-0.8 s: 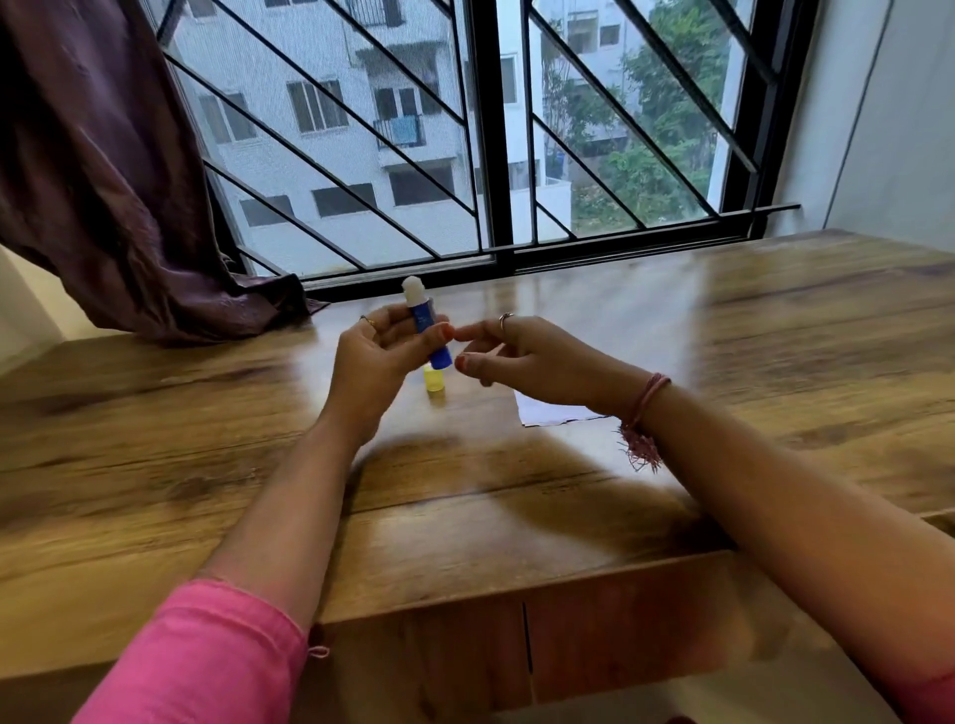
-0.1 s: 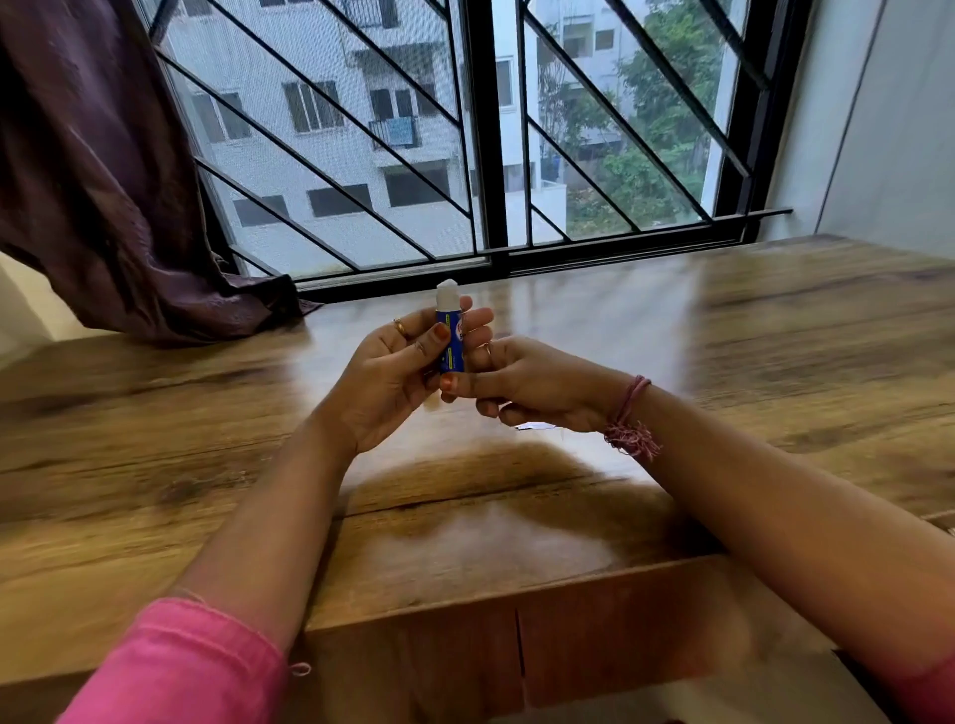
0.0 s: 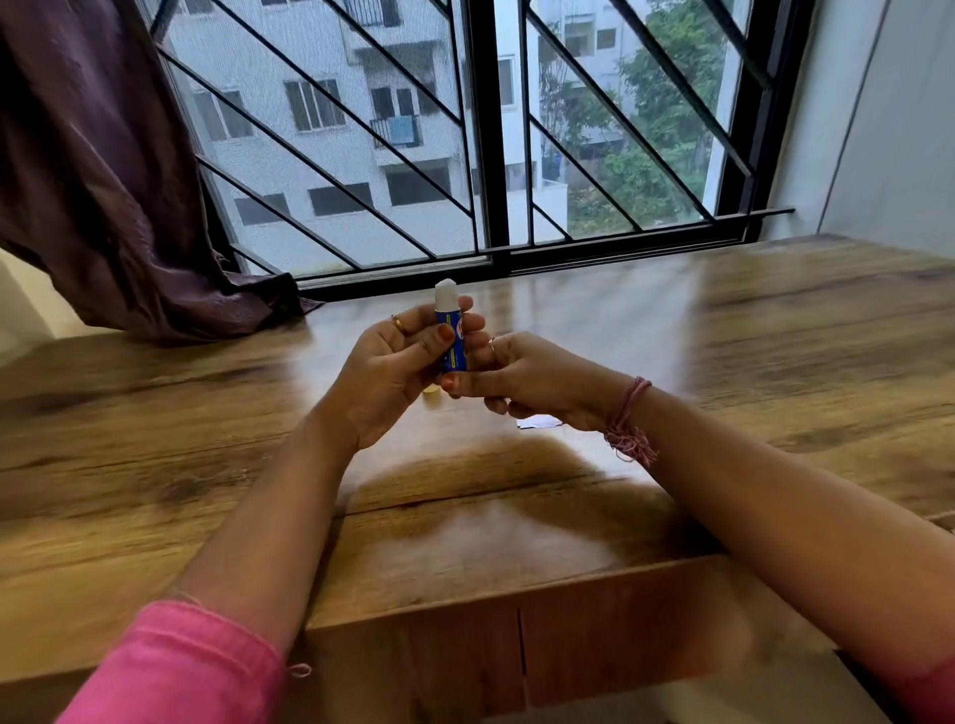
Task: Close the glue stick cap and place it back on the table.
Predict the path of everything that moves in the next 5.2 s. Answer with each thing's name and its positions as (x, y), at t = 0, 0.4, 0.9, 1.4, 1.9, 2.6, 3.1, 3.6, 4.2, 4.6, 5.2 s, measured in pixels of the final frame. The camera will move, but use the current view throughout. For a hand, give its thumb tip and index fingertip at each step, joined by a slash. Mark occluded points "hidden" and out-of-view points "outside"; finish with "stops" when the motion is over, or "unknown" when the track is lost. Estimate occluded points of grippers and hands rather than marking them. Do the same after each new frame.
blue glue stick: (451, 336) (454, 334) (452, 333) (454, 334) (455, 334) (460, 334) (463, 333) (456, 324) (392, 303) (449, 329) (452, 337)
yellow glue stick cap: (431, 388) (431, 388) (431, 388) (431, 388) (431, 388) (431, 388) (431, 388) (431, 388) (428, 375) (488, 271) (453, 290)
left hand: (447, 330)/(467, 302) (449, 330)/(459, 299) (448, 327)/(459, 302) (450, 329)/(461, 303) (450, 328)/(465, 301) (455, 327)/(466, 299) (454, 333)/(471, 309) (452, 326)/(461, 302) (384, 303)/(396, 288) (437, 326)/(453, 312) (439, 333)/(457, 321)
right hand: (444, 385)/(448, 391) (433, 390)/(454, 379) (434, 389)/(461, 385) (439, 387)/(462, 383) (444, 385)/(462, 382) (440, 382)/(468, 370) (448, 391)/(458, 388) (439, 376)/(463, 363) (422, 379)/(410, 358) (492, 277)/(492, 261) (463, 308)/(454, 274)

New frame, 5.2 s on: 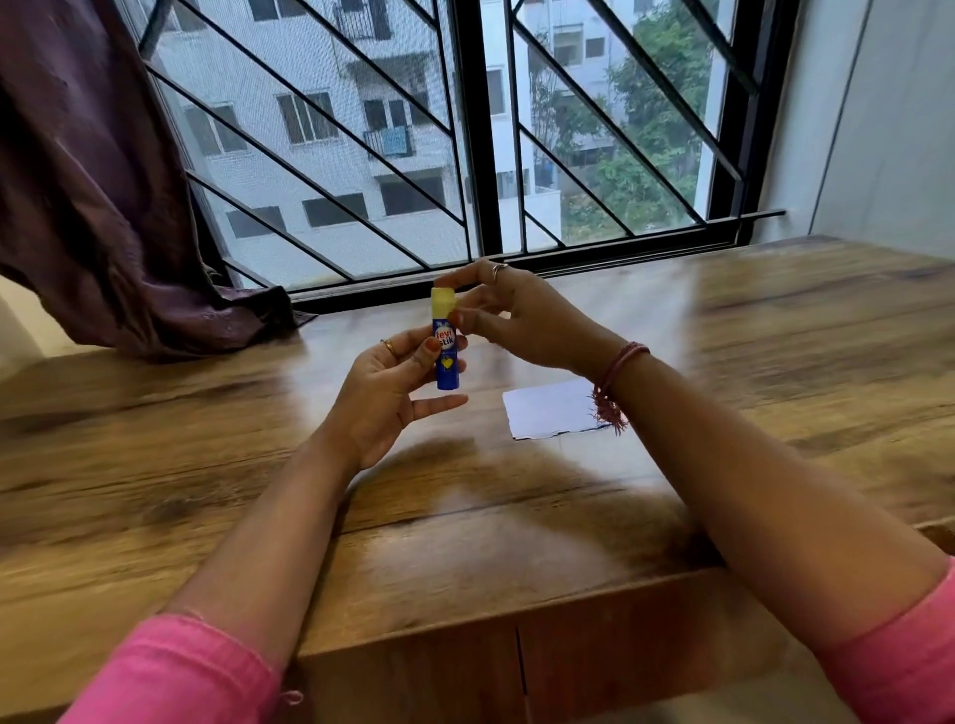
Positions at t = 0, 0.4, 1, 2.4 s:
blue glue stick: (445, 348) (443, 342) (448, 351) (461, 366)
yellow glue stick cap: (443, 302) (443, 296) (443, 304) (456, 329)
left hand: (431, 344)/(449, 331) (426, 339)/(445, 324) (444, 349)/(451, 331) (461, 388)/(454, 359)
right hand: (455, 319)/(445, 284) (441, 393)/(441, 279) (449, 392)/(441, 289) (573, 335)/(553, 341)

